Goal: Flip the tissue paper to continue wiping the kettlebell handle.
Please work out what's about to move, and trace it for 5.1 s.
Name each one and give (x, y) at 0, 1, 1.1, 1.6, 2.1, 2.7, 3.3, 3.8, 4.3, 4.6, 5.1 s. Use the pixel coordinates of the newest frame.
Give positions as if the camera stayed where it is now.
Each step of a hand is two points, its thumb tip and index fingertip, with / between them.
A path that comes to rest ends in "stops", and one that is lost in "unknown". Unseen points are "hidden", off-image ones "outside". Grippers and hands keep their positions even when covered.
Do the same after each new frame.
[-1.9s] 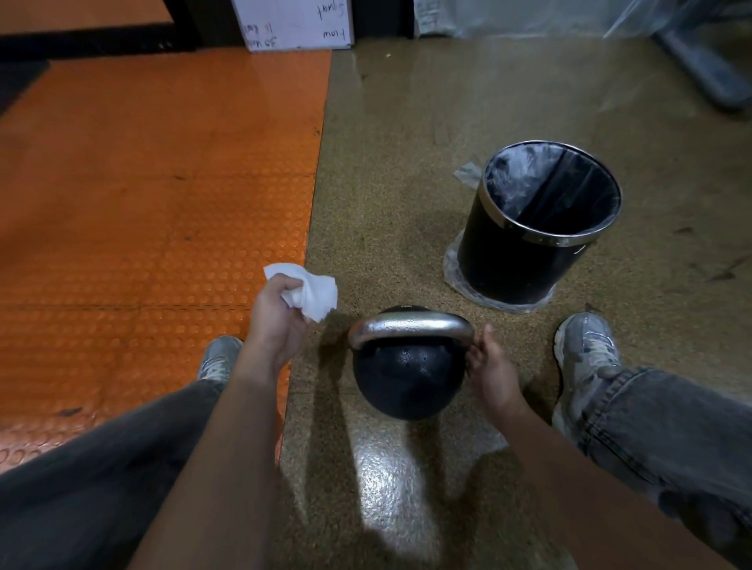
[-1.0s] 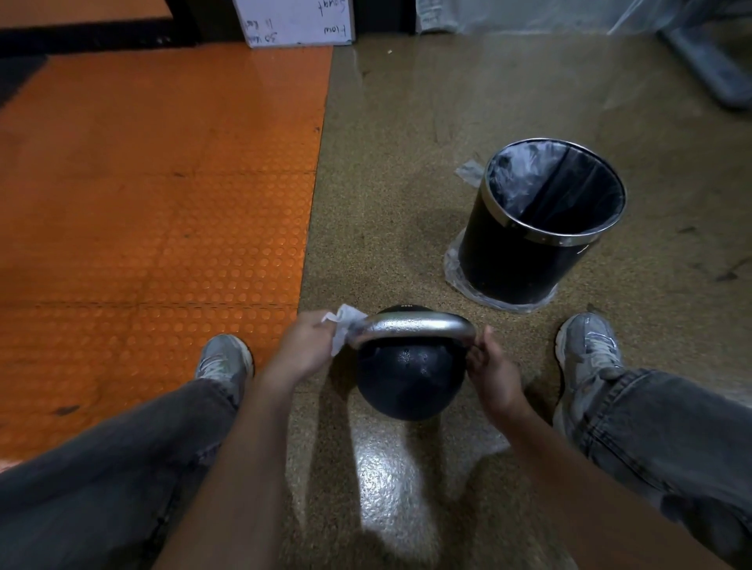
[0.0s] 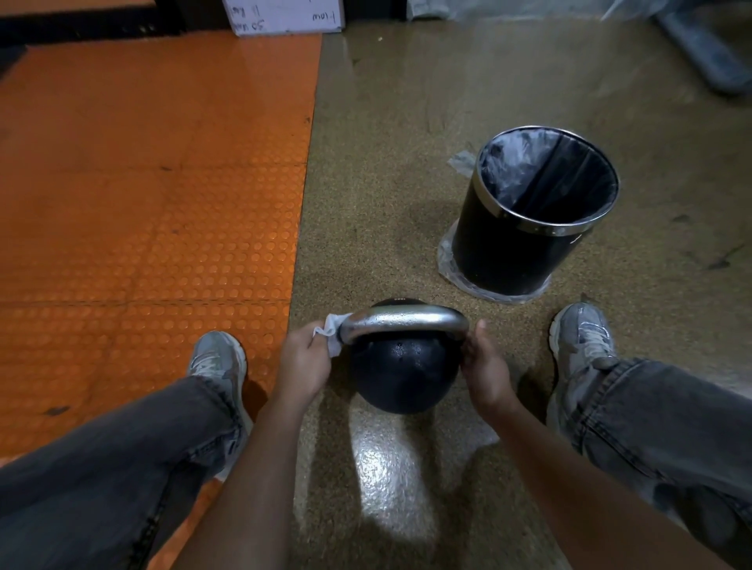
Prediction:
white tissue paper: (333, 330) (346, 339) (353, 338) (352, 342) (359, 344) (369, 344) (348, 331) (353, 343) (363, 343) (363, 343) (357, 349)
left hand: (322, 328)/(339, 342) (331, 355)/(340, 319) (336, 360)/(343, 317) (338, 369)/(341, 322) (344, 375)/(345, 325) (362, 381)/(351, 328) (336, 323)/(379, 334) (354, 355)/(341, 336) (358, 352)/(351, 333) (358, 354)/(369, 370) (352, 361)/(358, 351)
right hand: (480, 321)/(439, 326) (477, 324)/(439, 325) (476, 324)/(439, 326) (477, 326)/(440, 328) (476, 326)/(440, 328) (473, 327)/(440, 328) (471, 327)/(441, 329) (472, 327)/(440, 330) (474, 329)/(448, 329) (473, 329)/(447, 325) (474, 329)/(456, 328)

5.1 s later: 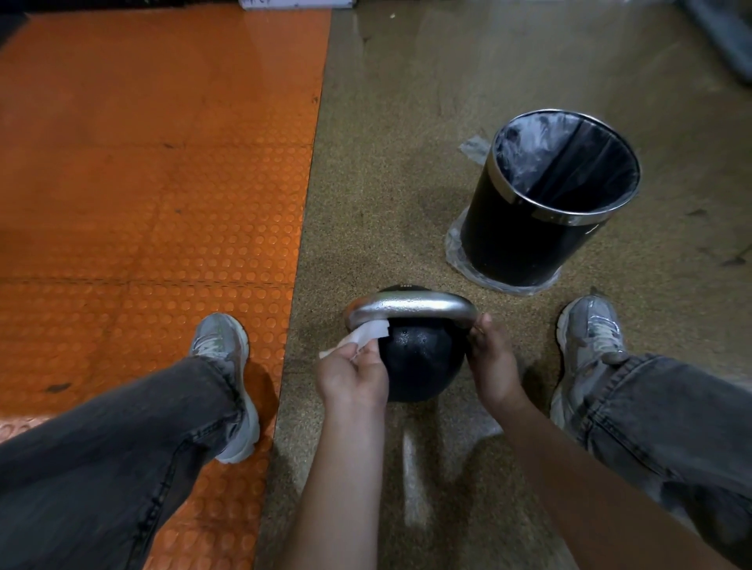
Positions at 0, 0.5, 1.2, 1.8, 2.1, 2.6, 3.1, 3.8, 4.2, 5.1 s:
white tissue paper: (363, 335) (372, 329) (366, 333) (370, 331) (370, 330) (363, 336) (372, 332) (366, 335) (364, 333) (309, 282)
left hand: (357, 346)/(364, 337) (360, 346)/(364, 334) (360, 351)/(361, 338) (361, 348)/(362, 333) (359, 348)/(362, 328) (361, 345)/(367, 337) (363, 346)/(371, 346) (360, 341)/(360, 325) (356, 340)/(359, 329) (298, 275)/(308, 260)
right hand: (482, 318)/(464, 317) (480, 316)/(464, 320) (478, 317)/(465, 322) (487, 317)/(471, 331) (487, 317)/(469, 331) (485, 320)/(467, 332) (486, 320)/(471, 332) (483, 323)/(471, 334) (483, 323)/(469, 335) (477, 325)/(463, 325)

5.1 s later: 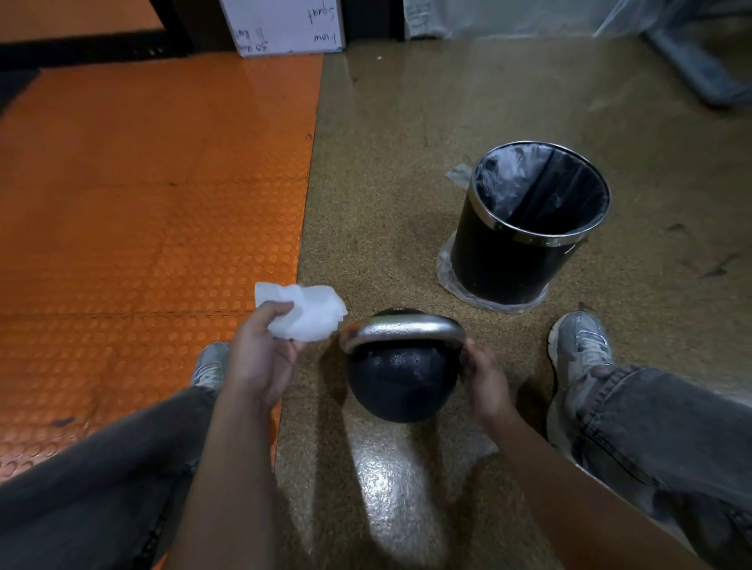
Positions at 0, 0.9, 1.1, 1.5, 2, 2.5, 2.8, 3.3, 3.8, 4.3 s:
white tissue paper: (303, 310) (343, 314) (359, 303) (356, 303) (348, 315) (356, 312) (353, 316) (348, 322) (352, 330) (358, 337)
left hand: (293, 305)/(302, 289) (345, 314)/(370, 313) (354, 300)/(376, 298) (347, 304)/(356, 318) (342, 316)/(347, 338) (344, 318)/(357, 339) (344, 320)/(354, 334) (343, 323)/(359, 336) (346, 334)/(368, 342) (345, 349)/(355, 323)

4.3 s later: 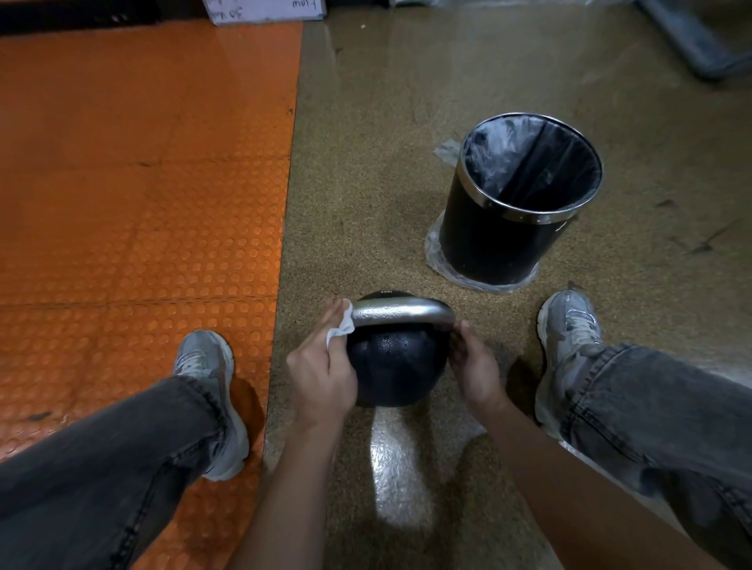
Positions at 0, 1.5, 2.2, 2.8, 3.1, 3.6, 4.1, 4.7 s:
white tissue paper: (343, 323) (347, 330) (348, 339) (356, 340) (365, 343) (369, 343) (368, 334) (363, 344)
left hand: (329, 336)/(340, 308) (338, 342)/(343, 310) (342, 353)/(340, 318) (354, 357)/(344, 319) (367, 361)/(350, 321) (373, 364)/(346, 322) (373, 365)/(348, 319) (372, 370)/(348, 327)

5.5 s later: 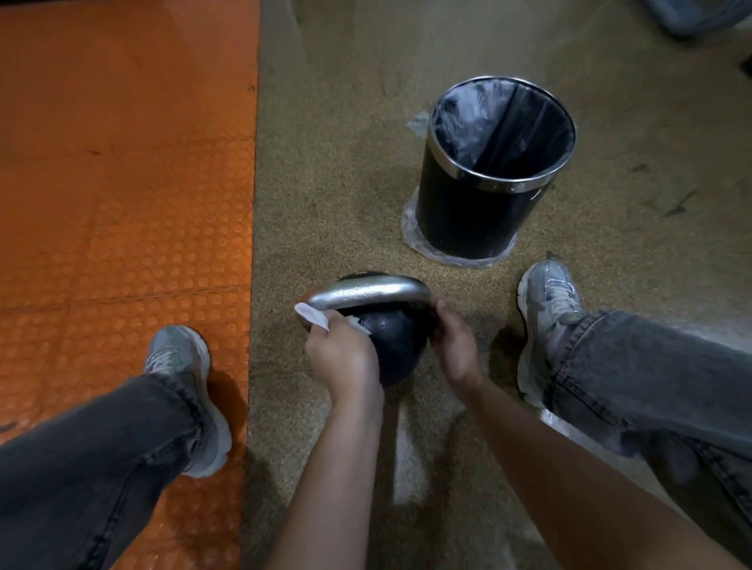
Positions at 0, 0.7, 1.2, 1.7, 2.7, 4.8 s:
left hand: (326, 313)/(351, 316) (309, 323)/(314, 301) (303, 323)/(314, 304) (306, 322)/(317, 302) (309, 322)/(326, 303) (333, 322)/(346, 332)
right hand: (435, 303)/(415, 303) (439, 304)/(417, 304) (435, 304)/(422, 302) (437, 306)/(429, 302) stops

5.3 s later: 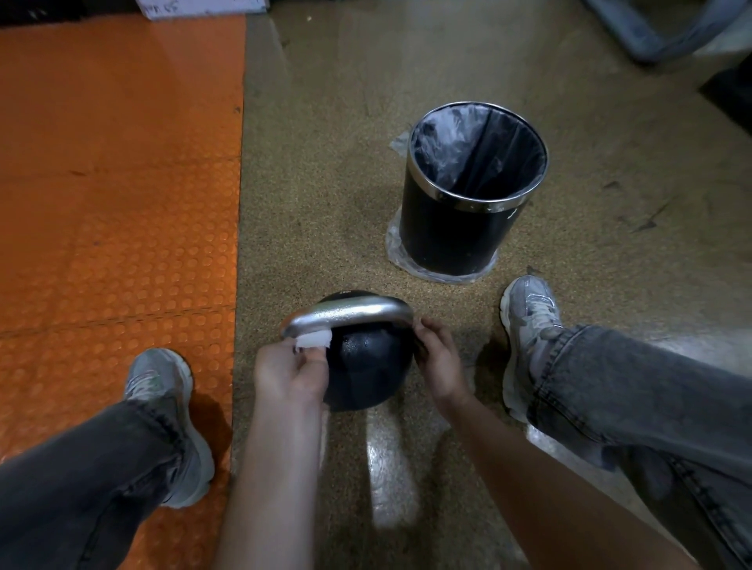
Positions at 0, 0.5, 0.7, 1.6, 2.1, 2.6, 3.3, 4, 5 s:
white tissue paper: (312, 343) (310, 344) (292, 341) (295, 287) (307, 288) (296, 294) (302, 294) (308, 292) (295, 305)

